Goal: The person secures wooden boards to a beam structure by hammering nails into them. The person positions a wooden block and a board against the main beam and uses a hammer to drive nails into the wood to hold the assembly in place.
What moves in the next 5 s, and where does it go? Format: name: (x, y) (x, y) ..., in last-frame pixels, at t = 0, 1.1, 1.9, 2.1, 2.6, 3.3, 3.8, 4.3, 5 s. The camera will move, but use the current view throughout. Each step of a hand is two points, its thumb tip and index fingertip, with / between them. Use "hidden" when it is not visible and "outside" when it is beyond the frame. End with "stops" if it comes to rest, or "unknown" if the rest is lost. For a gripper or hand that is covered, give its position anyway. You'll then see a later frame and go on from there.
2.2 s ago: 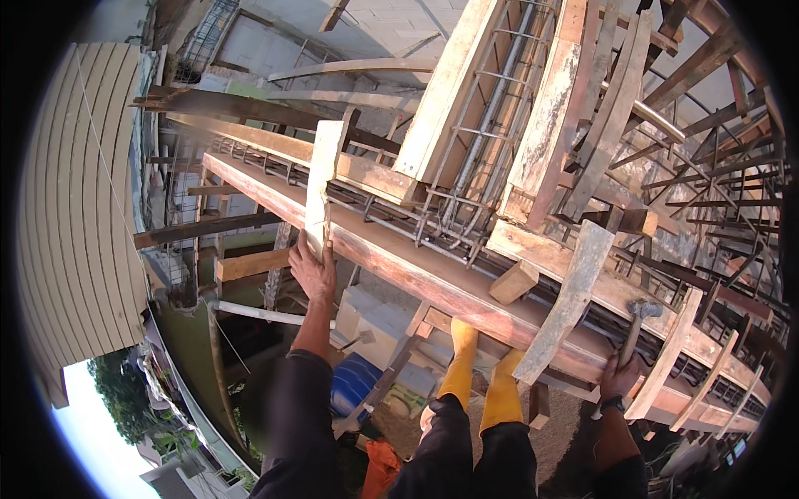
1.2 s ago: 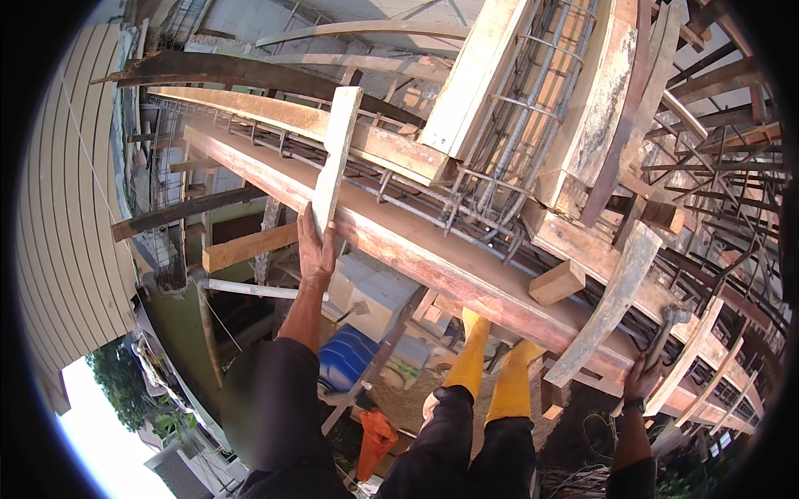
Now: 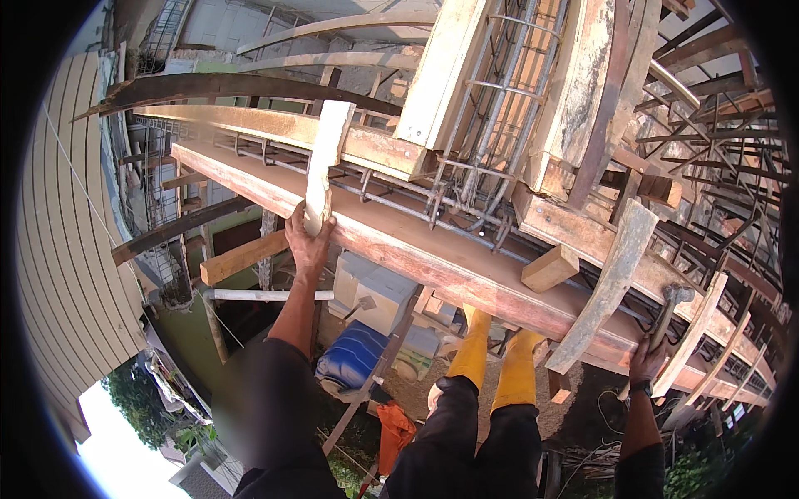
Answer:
short notched pale wooden board: (322, 171) (337, 177) (331, 182) stops
hammer with wooden handle: (667, 313) (669, 310) (666, 308) (665, 305) (647, 300) (640, 298) (646, 296) (646, 298) (655, 300)
left hand: (332, 218)/(302, 201) (346, 236)/(311, 222) (364, 291)/(316, 274) (419, 453)/(405, 433) (447, 491)/(442, 482) (434, 467)/(434, 464) (430, 469)/(431, 467) (421, 474)/(421, 474) (368, 444)/(360, 441)
right hand: (647, 336)/(657, 334) (649, 332)/(655, 332) (647, 331)/(658, 329) (643, 330)/(654, 327) (630, 329)/(642, 325) (629, 328)/(639, 325) (632, 327)/(640, 325) (630, 327)/(640, 324) (638, 328)/(648, 323)

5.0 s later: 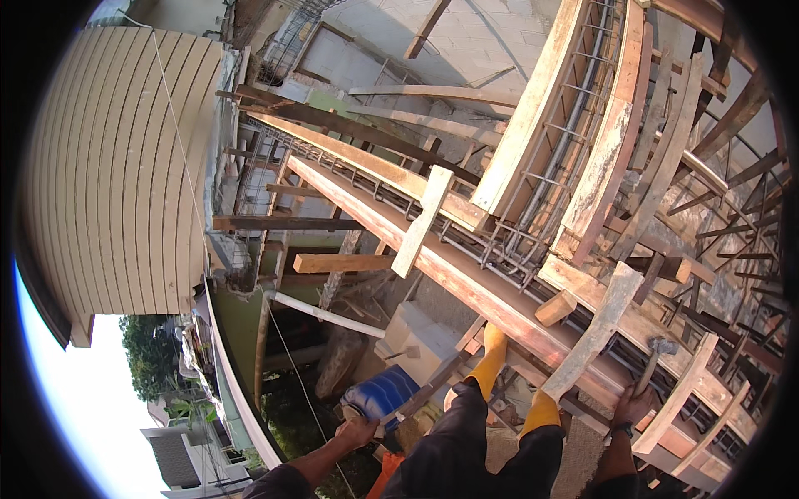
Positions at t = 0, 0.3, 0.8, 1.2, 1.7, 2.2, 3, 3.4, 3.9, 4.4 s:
short notched pale wooden board: (423, 221) (423, 210) (403, 200) (409, 202) (408, 203) (405, 209) (402, 219) stops
hammer with wooden handle: (653, 363) (659, 371) (661, 371) (664, 374) (672, 374) (679, 374) (499, 228) (491, 211) stops
first metal nail: hidden hidden hidden hidden (384, 212) (408, 183) (407, 191) (406, 189) stops
left hand: (378, 427)/(371, 426) (428, 253)/(398, 237) (399, 235)/(384, 218) (402, 235)/(389, 218) (394, 217)/(388, 220) (410, 182)/(411, 178) (413, 191)/(410, 190) (439, 196)/(433, 186) (430, 191)/(427, 188) (408, 182)/(410, 182)
right hand: (633, 386)/(644, 384) (638, 391)/(647, 390) (640, 392)/(651, 392) (643, 392)/(652, 393) (647, 395)/(664, 395) (656, 394)/(670, 393) (491, 251)/(500, 254) (485, 230)/(502, 235) stops

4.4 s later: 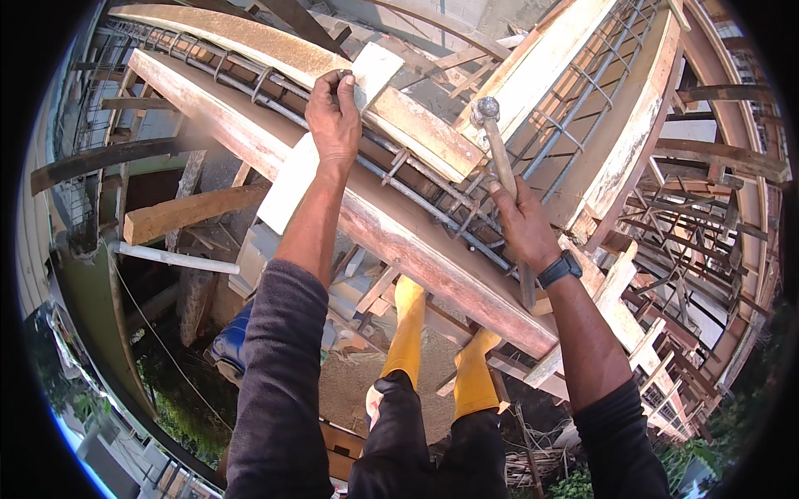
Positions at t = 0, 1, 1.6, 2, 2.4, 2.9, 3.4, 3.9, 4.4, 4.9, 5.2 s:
short notched pale wooden board: (322, 137) (317, 149) (316, 144) (327, 136) (326, 146) (328, 148) (329, 144) (329, 142) (317, 153) (326, 130) (322, 101)
hammer with wooden handle: (497, 150) (383, 73) (437, 109) (463, 130) (396, 69) (398, 65) (384, 65) (435, 48) (393, 79) (554, 269) (591, 317)
left hand: (347, 76)/(345, 77) (360, 80)/(355, 78) (370, 89)/(355, 82) (378, 113)/(327, 92) (381, 115)/(330, 88) (384, 116)/(336, 85) (383, 111)/(336, 81) (387, 112)/(338, 81) (374, 120)/(327, 91) (369, 117)/(320, 84) (347, 107)/(298, 77)
right hand: (494, 188)/(499, 192) (399, 125)/(427, 124) (445, 160)/(466, 170) (468, 171)/(485, 173) (418, 114)/(440, 115) (396, 122)/(421, 103) (411, 99)/(436, 98) (427, 107)/(436, 118) (406, 115)/(430, 139) (549, 311)/(559, 307) (563, 341)/(575, 345)

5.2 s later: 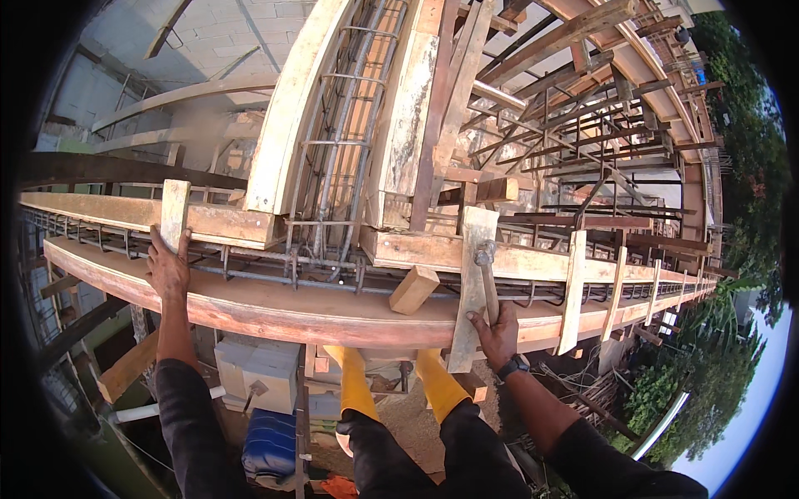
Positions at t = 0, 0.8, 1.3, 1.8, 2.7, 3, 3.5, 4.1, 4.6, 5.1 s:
short notched pale wooden board: (171, 237) (179, 266) stops
hammer with wooden handle: (488, 279) (455, 275) (472, 265) (507, 255) (502, 256) (497, 261) (495, 262) (503, 259) (476, 275) (235, 184)
small wooden block: (413, 289) (395, 286) (162, 286) (85, 371) (156, 255) stops
left hand: (187, 233)/(149, 228) (402, 294)/(371, 283) (172, 283)/(169, 293) (94, 372)/(83, 377) (175, 259)/(158, 254) (177, 256)/(160, 252) (130, 309)/(112, 306) (159, 292)/(145, 279) (163, 268)/(135, 260) (173, 270)/(142, 260)
right hand: (471, 316)/(489, 312) (456, 313)/(473, 292) (467, 307)/(479, 284) (496, 291)/(509, 265) (496, 300)/(505, 277) (492, 301)/(502, 280) (490, 301)/(500, 282) (498, 299)/(506, 277) (468, 311)/(486, 291) (238, 215)/(252, 193)

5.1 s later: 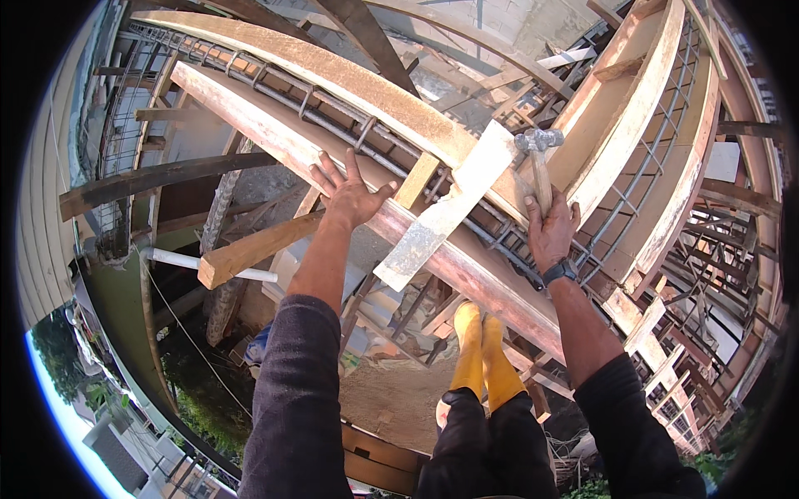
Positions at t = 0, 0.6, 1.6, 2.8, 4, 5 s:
second metal nail: hidden hidden hidden hidden (374, 387) (402, 242)
left hand: (397, 190)/(346, 152) (398, 194)/(349, 157) (345, 281)/(351, 280) (412, 490)/(411, 477) (373, 386)/(366, 385) (408, 247)/(398, 239)
right hand: (531, 199)/(548, 186) (531, 195)/(548, 195) (535, 203)/(553, 200) (532, 190)/(553, 189) (527, 192)/(548, 193) (524, 179)/(550, 181)

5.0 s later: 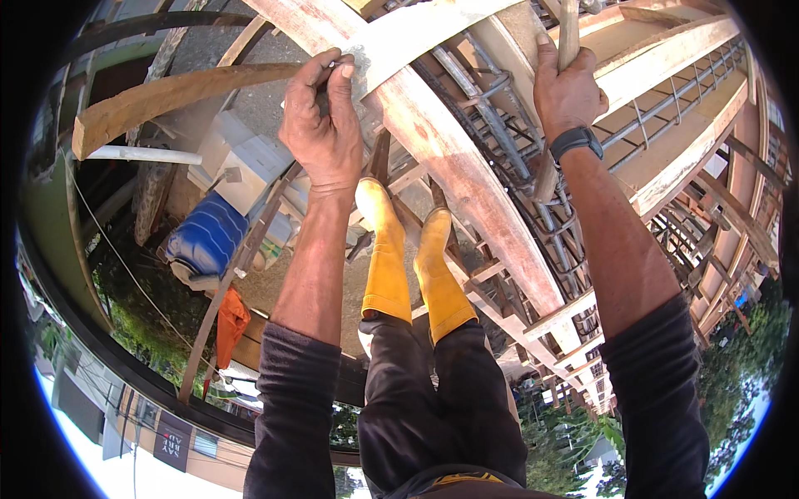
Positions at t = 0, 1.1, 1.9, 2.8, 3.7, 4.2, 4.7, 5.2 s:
hammer with wooden handle: (568, 31) (550, 55) (418, 78) (543, 49) (546, 73) (542, 86) (528, 65) (525, 58)
second metal nail: (338, 61) (357, 53) (361, 60) hidden hidden hidden hidden hidden
left hand: (348, 69)/(333, 57) (363, 63)/(352, 57) (368, 66)/(357, 59) (91, 85)/(95, 109) (110, 89)/(111, 109) (108, 108)/(105, 131) (103, 97)/(102, 121) outside
right hand: (540, 39)/(567, 60) (544, 120)/(524, 99) (439, 139)/(469, 113) (527, 77)/(557, 68) (533, 96)/(558, 83) (528, 106)/(553, 94) (519, 94)/(545, 85) (517, 86)/(547, 81)

